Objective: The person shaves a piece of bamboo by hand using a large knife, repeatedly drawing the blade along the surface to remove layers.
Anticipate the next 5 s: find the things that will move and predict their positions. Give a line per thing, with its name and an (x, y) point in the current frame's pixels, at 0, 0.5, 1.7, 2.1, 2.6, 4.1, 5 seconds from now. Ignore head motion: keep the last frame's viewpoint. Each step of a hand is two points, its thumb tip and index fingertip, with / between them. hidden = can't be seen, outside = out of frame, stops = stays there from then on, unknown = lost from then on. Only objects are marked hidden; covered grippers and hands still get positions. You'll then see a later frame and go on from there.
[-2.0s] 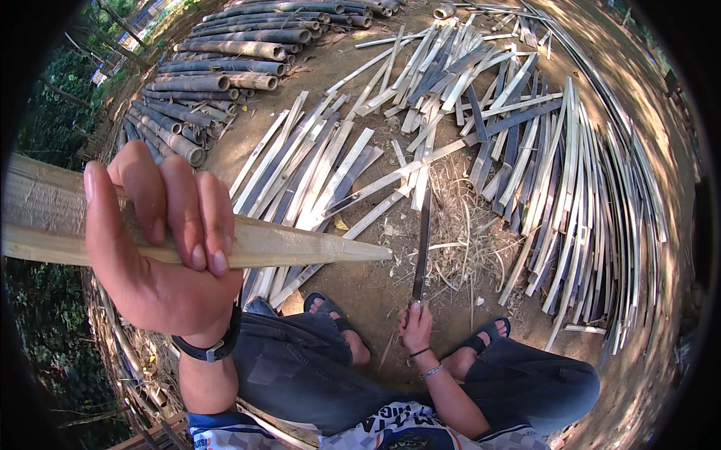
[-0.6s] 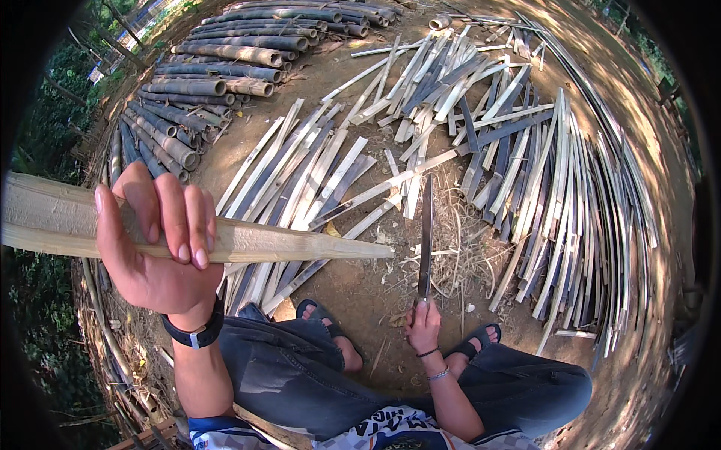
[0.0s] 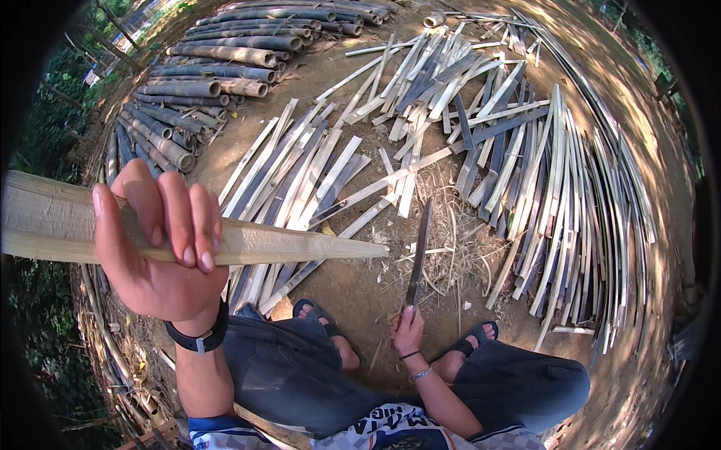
large dark-bladed knife: (419, 261) (406, 260) (394, 260) (393, 272) (395, 264) (421, 248) (404, 258)
right hand: (403, 306)/(397, 317) (399, 305)/(394, 318) (395, 304)/(392, 317) (396, 305)/(393, 318) (397, 304)/(392, 318) (409, 297)/(401, 310) (389, 307)/(385, 317)

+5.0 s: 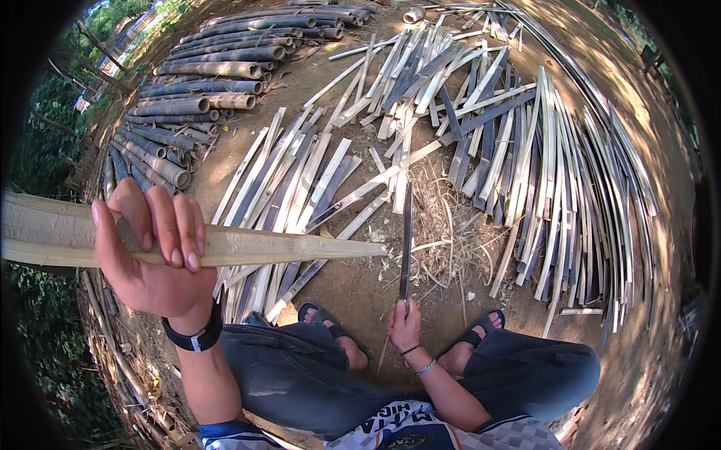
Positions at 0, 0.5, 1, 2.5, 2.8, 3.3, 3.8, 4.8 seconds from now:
long pale bamboo strip: (231, 245) (242, 242) (234, 240) (261, 252) (251, 259) (244, 288) stops
large dark-bladed knife: (407, 252) (395, 264) (386, 275) (357, 264) (357, 266) (349, 277) (329, 278) (350, 273)
left hand: (93, 199)/(140, 241) (96, 197)/(141, 240) (95, 203)/(138, 243) (85, 211)/(126, 248) (81, 237)/(121, 265) (107, 306)/(128, 320) (104, 305)/(125, 318) (102, 298)/(124, 316)
right hand: (395, 303)/(392, 313) (389, 307)/(391, 311) (385, 311)/(391, 318) (372, 305)/(375, 315) (370, 308)/(374, 317) (355, 316)/(363, 318) (351, 317)/(360, 319) (358, 314)/(368, 315)

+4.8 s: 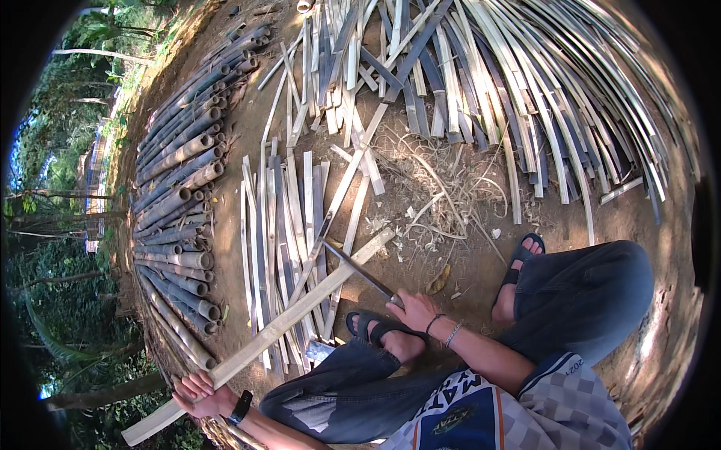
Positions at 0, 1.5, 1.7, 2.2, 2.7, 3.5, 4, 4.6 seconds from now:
long pale bamboo strip: (270, 334) (270, 328) (269, 329) (259, 338) (262, 337) (260, 338) stops
large dark-bladed knife: (364, 273) (393, 257) (394, 257) (394, 259) (388, 257) (399, 255) (315, 301) (392, 261)
right hand: (387, 307)/(401, 302) (404, 293)/(416, 293) (405, 288)/(418, 292) (402, 293)/(414, 295) (400, 289)/(412, 290) (405, 284)/(416, 287) (360, 330)/(375, 327) (397, 293)/(411, 295)

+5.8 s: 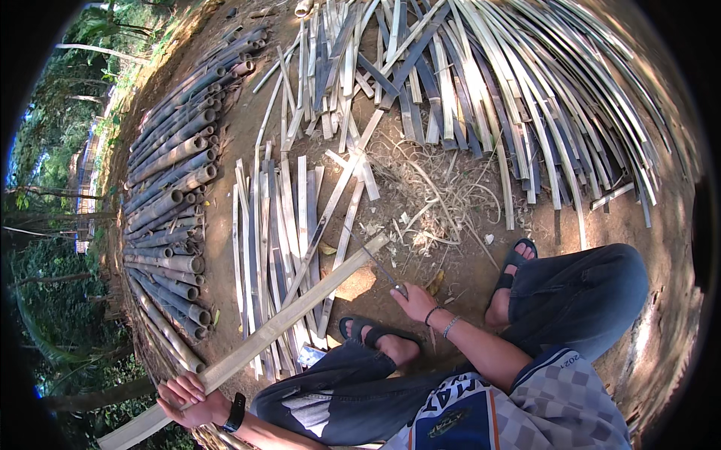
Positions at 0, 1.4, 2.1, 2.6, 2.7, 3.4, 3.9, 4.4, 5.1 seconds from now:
large dark-bladed knife: (385, 268) (386, 268) (376, 269) (355, 279) (341, 284) (356, 276) (383, 264) stops
right hand: (388, 296)/(400, 297) (396, 295)/(409, 298) (396, 293)/(409, 296) (381, 310)/(395, 311) (379, 313)/(393, 312) (387, 303)/(398, 304) (395, 294)/(407, 298) stops

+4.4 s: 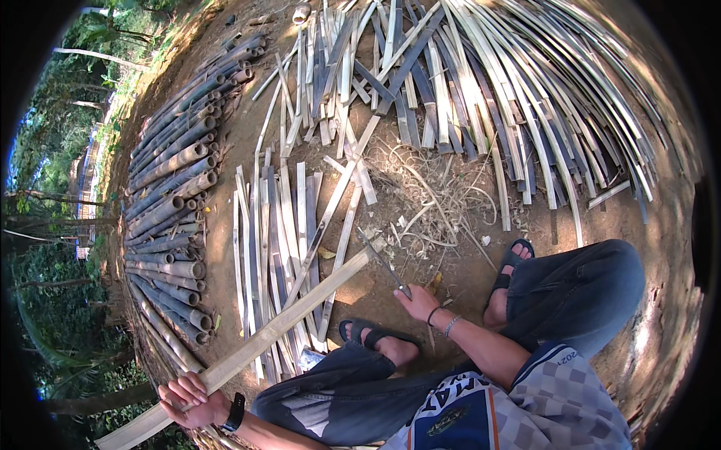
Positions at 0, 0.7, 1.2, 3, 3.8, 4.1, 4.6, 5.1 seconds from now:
long pale bamboo strip: (252, 346) (253, 345) (253, 345) (254, 344) (257, 341) (254, 345) (233, 375) (161, 337)
large dark-bladed knife: (385, 264) (387, 264) (361, 262) (377, 272) (397, 267) (397, 269) (393, 278) (384, 258)
left hand: (157, 401)/(178, 403) (158, 400)/(176, 400) (159, 399)/(176, 399) (157, 397)/(175, 399) (158, 396)/(176, 399) (157, 397)/(177, 400) (166, 408)/(184, 412) (112, 311)/(140, 326)

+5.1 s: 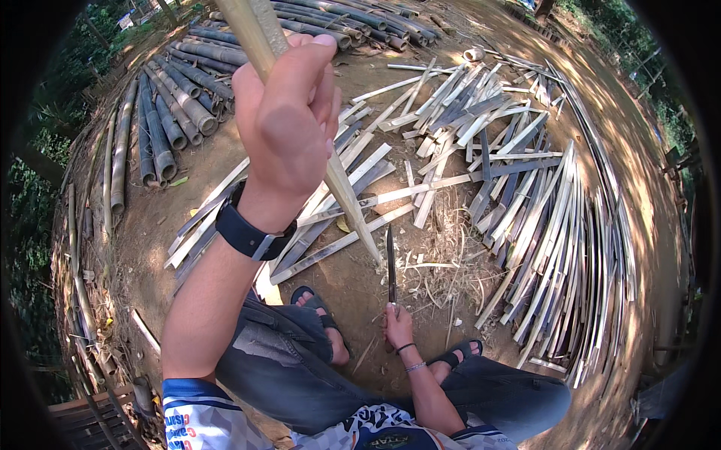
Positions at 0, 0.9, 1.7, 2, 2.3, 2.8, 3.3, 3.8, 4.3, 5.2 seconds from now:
long pale bamboo strip: (315, 141) (327, 148) (328, 147) (317, 158) (311, 158) (316, 151) (311, 154) (310, 156) (272, 194) (258, 222)
large dark-bladed knife: (391, 270) (390, 277) (385, 287) (401, 267) (398, 266) (382, 289) (391, 278) (381, 288) (411, 266) (387, 277)
left hand: (312, 36)/(302, 95) (298, 32)/(294, 91) (294, 28)/(284, 89) (279, 39)/(271, 98) (268, 45)/(262, 102) (276, 36)/(267, 92) (271, 41)/(261, 96) (270, 41)/(259, 96) (163, 98)/(169, 145) (150, 170)/(162, 203)
right hand: (388, 303)/(388, 314) (386, 311)/(382, 322) (384, 316)/(382, 327) (386, 309)/(382, 320) (386, 310)/(382, 323) (380, 316)/(382, 327) (382, 315)/(381, 329) (380, 319)/(380, 332) (402, 307)/(399, 322) (385, 305)/(388, 314)

